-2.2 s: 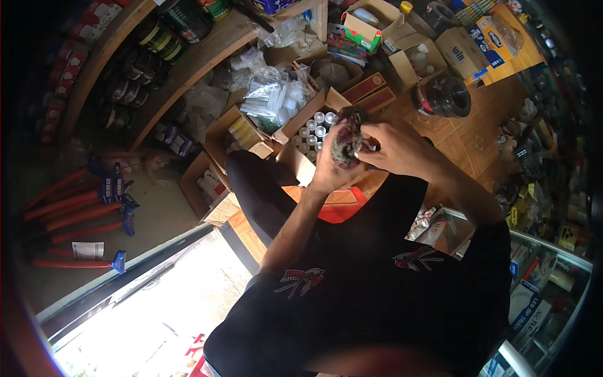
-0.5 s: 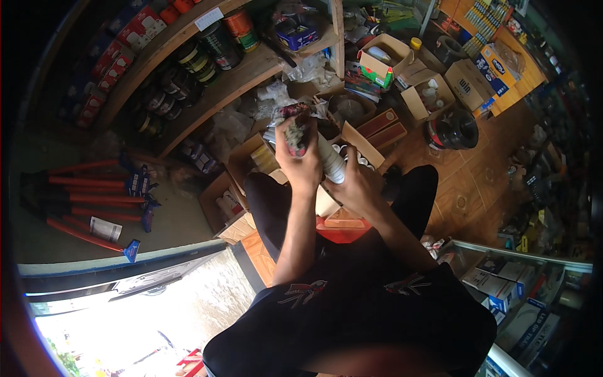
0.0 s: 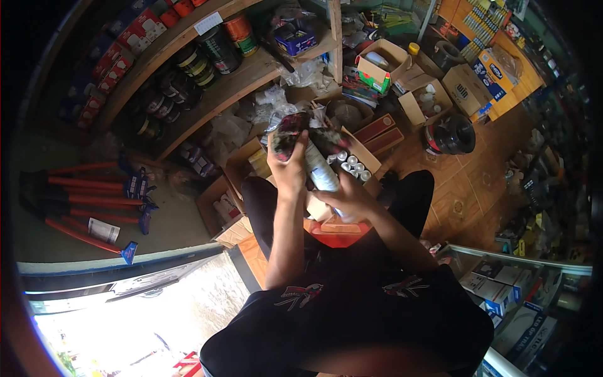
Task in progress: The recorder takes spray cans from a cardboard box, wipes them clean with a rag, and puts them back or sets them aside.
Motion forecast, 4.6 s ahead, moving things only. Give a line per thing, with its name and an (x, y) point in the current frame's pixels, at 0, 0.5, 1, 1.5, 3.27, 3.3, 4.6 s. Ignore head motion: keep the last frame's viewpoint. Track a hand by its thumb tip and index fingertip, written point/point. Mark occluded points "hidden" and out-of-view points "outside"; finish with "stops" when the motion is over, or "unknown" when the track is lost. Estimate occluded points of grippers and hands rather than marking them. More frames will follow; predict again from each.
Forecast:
red and green patterned rag: (294, 135) (305, 147) (320, 166) (304, 147) (312, 185) stops
white spray can with red label: (320, 172) (335, 172) (322, 198) (318, 177) (366, 170) (369, 170) hidden
left hand: (306, 136)/(296, 125) (324, 154)/(306, 136) (279, 161)/(306, 156) (302, 160)/(288, 139) (321, 184)/(311, 176) stops
right hand: (319, 193)/(325, 175) (333, 183)/(341, 163) (324, 216)/(323, 188) (315, 206)/(320, 176) (363, 161)/(371, 150) (364, 162)/(372, 152) (355, 182)/(358, 180)

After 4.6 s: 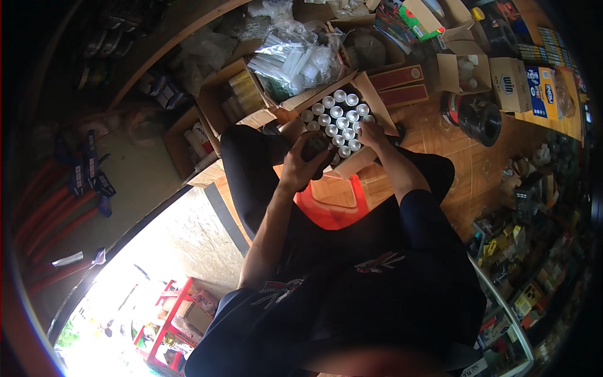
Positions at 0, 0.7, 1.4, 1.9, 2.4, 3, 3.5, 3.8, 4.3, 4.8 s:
red and green patterned rag: (315, 149) (346, 160) (323, 233) (357, 284) (379, 209) (346, 258) (290, 277) (314, 232) (296, 240) (334, 219)
white spray can with red label: (359, 127) (373, 164) (386, 209) (372, 266) (367, 222) (351, 219) (310, 230) (322, 220) (316, 233) (354, 184)
left hand: (327, 153)/(318, 135) (360, 191)/(356, 144) (341, 246)/(340, 206) (390, 289)/(388, 269) (397, 189)/(398, 177) (341, 242)/(343, 232) (314, 258)/(301, 255) (286, 210)/(294, 213) (295, 218)/(294, 215) (369, 253)/(378, 220)
right hand: (358, 130)/(362, 127) (383, 173)/(394, 166) (365, 212)/(374, 186) (342, 255)/(349, 220) (352, 216)/(371, 187) (326, 237)/(350, 197) (302, 242)/(307, 209) (303, 231)/(313, 192) (299, 243)/(302, 213) (353, 180)/(342, 145)

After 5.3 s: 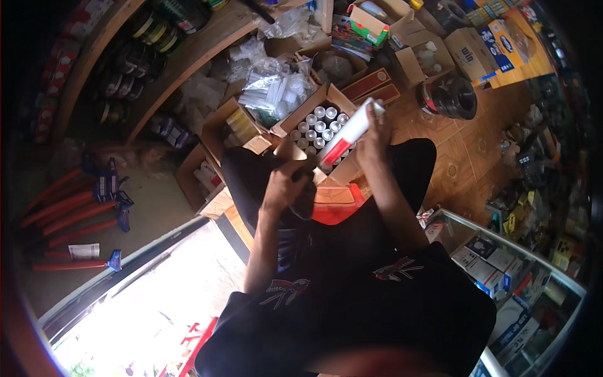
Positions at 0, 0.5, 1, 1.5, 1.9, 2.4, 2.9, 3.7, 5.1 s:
red and green patterned rag: (303, 191) (292, 179) (290, 171) (291, 170) (290, 171) (286, 169) (331, 140) (348, 169) (285, 279)
white spray can with red label: hidden hidden hidden hidden (336, 131) (332, 129) (344, 152) hidden hidden
left hand: (307, 176)/(308, 160) (289, 168)/(285, 155) (288, 170)/(284, 158) (289, 170)/(285, 158) (289, 170)/(284, 159) (288, 167)/(280, 153) (359, 159)/(343, 126) (368, 201)/(369, 187) (309, 288)/(294, 266)
right hand: (370, 106)/(368, 103) (347, 111)/(355, 105) (341, 124)/(351, 110) (343, 141)/(351, 132) (333, 133)/(340, 129) (336, 132)/(340, 129) (352, 158)/(363, 149) (321, 190)/(321, 154) (323, 237)/(287, 191)

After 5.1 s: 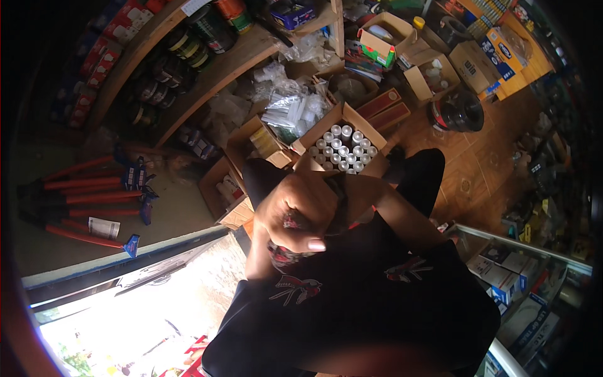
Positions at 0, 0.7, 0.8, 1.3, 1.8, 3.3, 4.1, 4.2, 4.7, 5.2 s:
red and green patterned rag: (294, 240) (277, 183) (281, 188) (285, 189) (288, 189) (311, 172) (317, 183) (322, 182) (334, 237) (326, 164)
white spray can with red label: hidden hidden hidden hidden hidden (335, 132) (356, 173) (347, 169) (335, 180) (320, 193)
left hand: (316, 247)/(304, 233) (248, 163)/(259, 166) (255, 165)/(267, 171) (265, 165)/(275, 177) (267, 166)/(281, 176) (324, 160)/(299, 137) (306, 150)/(307, 149) (312, 147)/(311, 146) (361, 250)/(360, 234) (328, 125)/(318, 124)
right hand: (334, 225)/(304, 186) (333, 140)/(338, 128) (339, 135)/(342, 122) (343, 132)/(349, 120) (353, 154)/(353, 139) (335, 141)/(338, 130) (345, 166)/(347, 154) (334, 175)/(336, 159) (325, 204)/(320, 170) (306, 179)/(312, 140)

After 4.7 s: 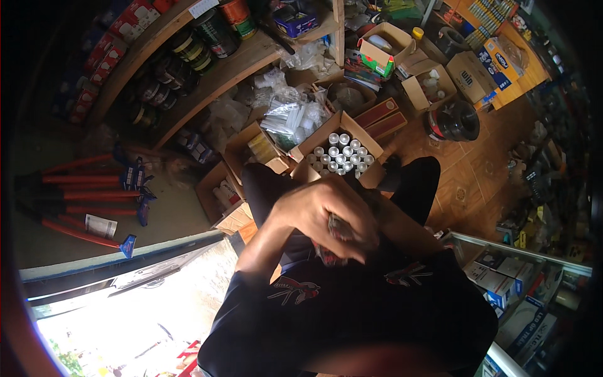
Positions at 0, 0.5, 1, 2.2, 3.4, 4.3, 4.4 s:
red and green patterned rag: (334, 240) (326, 169) (270, 119) (326, 157) (307, 193) stops
white spray can with red label: (333, 186) (319, 198) (340, 155) (370, 144) (348, 147) (326, 134) (326, 134)
left hand: (361, 252)/(360, 237) (329, 131)/(319, 130) (222, 102)/(239, 89) (323, 132)/(321, 126) (304, 179)/(302, 176) stops
right hand: (322, 210)/(318, 176) (305, 184)/(312, 146) (322, 170)/(330, 146) (355, 151)/(367, 130) (340, 156)/(347, 142) (321, 139)/(325, 127) (321, 139)/(326, 127)

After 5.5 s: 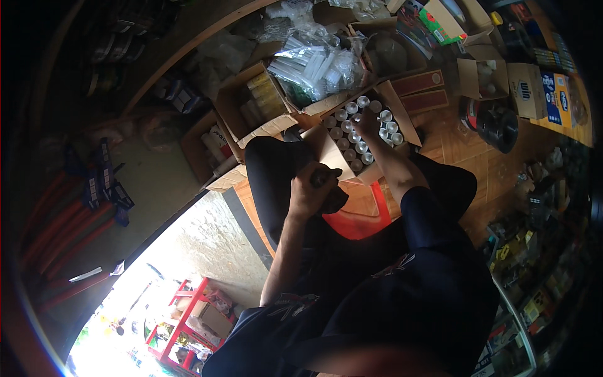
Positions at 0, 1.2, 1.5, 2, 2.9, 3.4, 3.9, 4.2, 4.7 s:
red and green patterned rag: (329, 191) (431, 278) (416, 268) (408, 229) (366, 291) (316, 351) (349, 256) (331, 365) (332, 245)
white spray can with red label: (358, 119) (402, 253) (394, 230) (400, 231) (398, 245) (378, 276) (391, 216) (379, 266) (366, 210)
left hand: (333, 179)/(325, 171) (434, 275)/(449, 244) (444, 257)/(441, 239) (417, 190)/(413, 181) (393, 274)/(393, 262) (336, 352)/(340, 327) (291, 222)/(316, 231) (328, 367)/(333, 346) (265, 223)/(299, 209)
right hand: (350, 120)/(361, 108) (442, 216)/(432, 165) (418, 168)/(404, 132) (414, 171)/(421, 114) (374, 254)/(375, 225) (368, 294)/(351, 271) (375, 222)/(398, 205) (365, 288)/(349, 260) (349, 221)/(365, 200)

